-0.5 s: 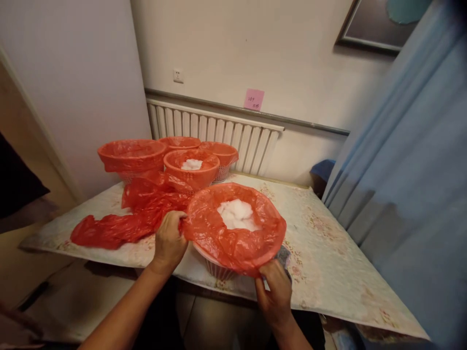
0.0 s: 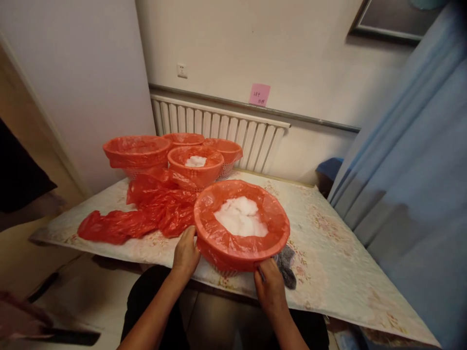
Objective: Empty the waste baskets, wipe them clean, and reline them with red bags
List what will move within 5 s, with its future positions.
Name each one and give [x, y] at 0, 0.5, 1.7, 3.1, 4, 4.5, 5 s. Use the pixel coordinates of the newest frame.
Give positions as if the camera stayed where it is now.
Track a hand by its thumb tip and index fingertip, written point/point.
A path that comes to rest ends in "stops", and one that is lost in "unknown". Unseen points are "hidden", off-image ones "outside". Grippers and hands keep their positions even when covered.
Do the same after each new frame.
pink plastic waste basket: [239, 238] [240, 236] [213, 214] [180, 218] [178, 215] stops
red bag holding white waste: [241, 224] [241, 223] [215, 203] [178, 210] [177, 202] stops
crumpled empty red bag: [114, 227] [114, 227] [114, 227] [127, 207] [110, 208] stops
left hand: [199, 237]/[200, 236] [186, 249]/[188, 241] [177, 250]/[179, 241] [126, 215]/[131, 212] [116, 242]/[119, 238] [184, 264]/[187, 263] [192, 270]/[194, 264]
right hand: [260, 268]/[253, 265] [263, 256]/[257, 248] [237, 218]/[235, 218] [200, 229]/[198, 227] [210, 242]/[209, 226] [256, 272]/[250, 265] [273, 291]/[265, 285]

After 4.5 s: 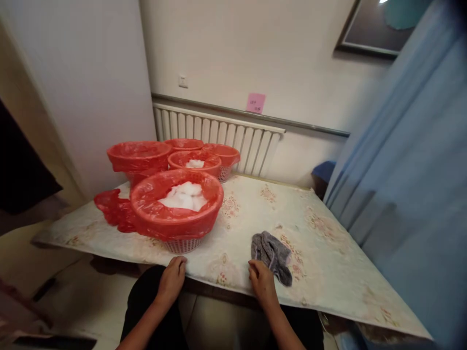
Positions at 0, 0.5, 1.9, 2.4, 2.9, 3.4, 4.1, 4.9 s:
gray cleaning cloth: [271, 256] [271, 256] [278, 258] [288, 265] [289, 266] [290, 268] [297, 271] [297, 271]
left hand: [183, 264]/[187, 263] [191, 270]/[194, 264] [191, 274]/[195, 266] [192, 275]/[195, 266] [192, 274]/[196, 265] [192, 276]/[196, 264] [237, 230]/[239, 250] [236, 221]/[236, 241]
right hand: [253, 270]/[248, 264] [270, 290]/[263, 284] [289, 261]/[286, 251] [296, 274]/[294, 264] [296, 275]/[295, 265] [296, 279]/[295, 270] [283, 249]/[280, 267] unknown

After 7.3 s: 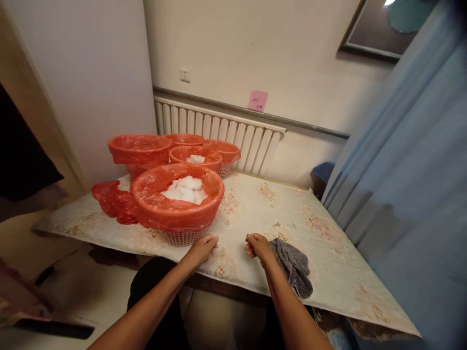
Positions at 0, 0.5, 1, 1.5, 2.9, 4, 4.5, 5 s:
pink plastic waste basket: [180, 206] [180, 206] [180, 207] [208, 213] [236, 228] stops
red bag holding white waste: [179, 194] [179, 194] [181, 194] [211, 200] [239, 219] stops
left hand: [218, 236]/[215, 247] [131, 215]/[145, 219] [153, 198]/[150, 200] [185, 209]/[172, 202] [206, 220]/[202, 216] [206, 221]/[201, 215] [207, 220]/[202, 215] [183, 220]/[187, 223]
right hand: [247, 235]/[247, 242] [218, 217]/[212, 224] [220, 195]/[216, 194] [245, 209]/[244, 199] unknown

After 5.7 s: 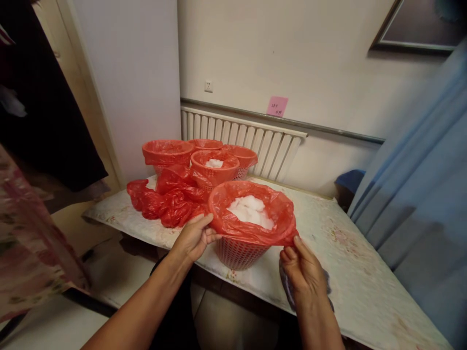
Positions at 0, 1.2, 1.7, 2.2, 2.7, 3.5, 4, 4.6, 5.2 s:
red bag holding white waste: [251, 214] [249, 210] [249, 209] [249, 208] [249, 202] [252, 202] [253, 202] [254, 208] [255, 209]
left hand: [215, 216]/[217, 215] [229, 186]/[224, 193] unknown
right hand: [292, 237]/[295, 236] [270, 196]/[274, 201] unknown

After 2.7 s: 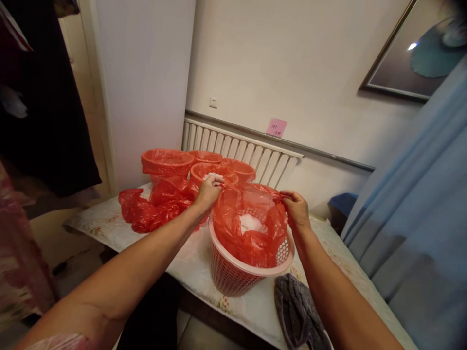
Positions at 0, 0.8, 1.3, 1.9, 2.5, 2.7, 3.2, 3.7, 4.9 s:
red bag holding white waste: [250, 224] [253, 224] [254, 225] [255, 230] [254, 231] [252, 237] [250, 241] [251, 245] [250, 253]
left hand: [221, 189]/[223, 182] [209, 223]/[218, 203] [242, 229]/[246, 214] [219, 199]/[220, 197] [208, 196]/[206, 178] [247, 224]/[255, 213] [239, 223]/[241, 222] [258, 239]/[261, 217] [234, 260]/[241, 261]
right hand: [283, 199]/[281, 192] [304, 242]/[300, 221] [268, 233]/[268, 217] [305, 217]/[305, 217] [316, 221]/[316, 210] [266, 228]/[262, 212] [256, 232]/[254, 217] [263, 228]/[261, 232] [256, 239]/[251, 232]

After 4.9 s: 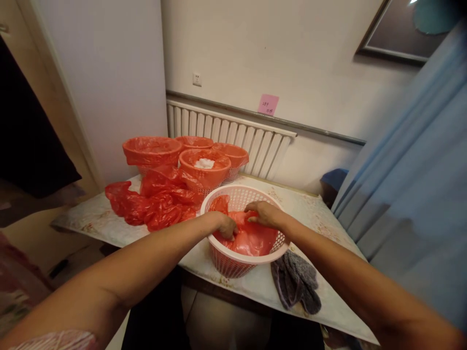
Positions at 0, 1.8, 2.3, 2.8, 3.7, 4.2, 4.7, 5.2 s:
pink plastic waste basket: [242, 236] [242, 236] [245, 232] [247, 232] [267, 224] [273, 221] stops
red bag holding white waste: [246, 234] hidden [244, 233] [250, 234] [189, 195] [197, 222] [207, 228] [204, 228]

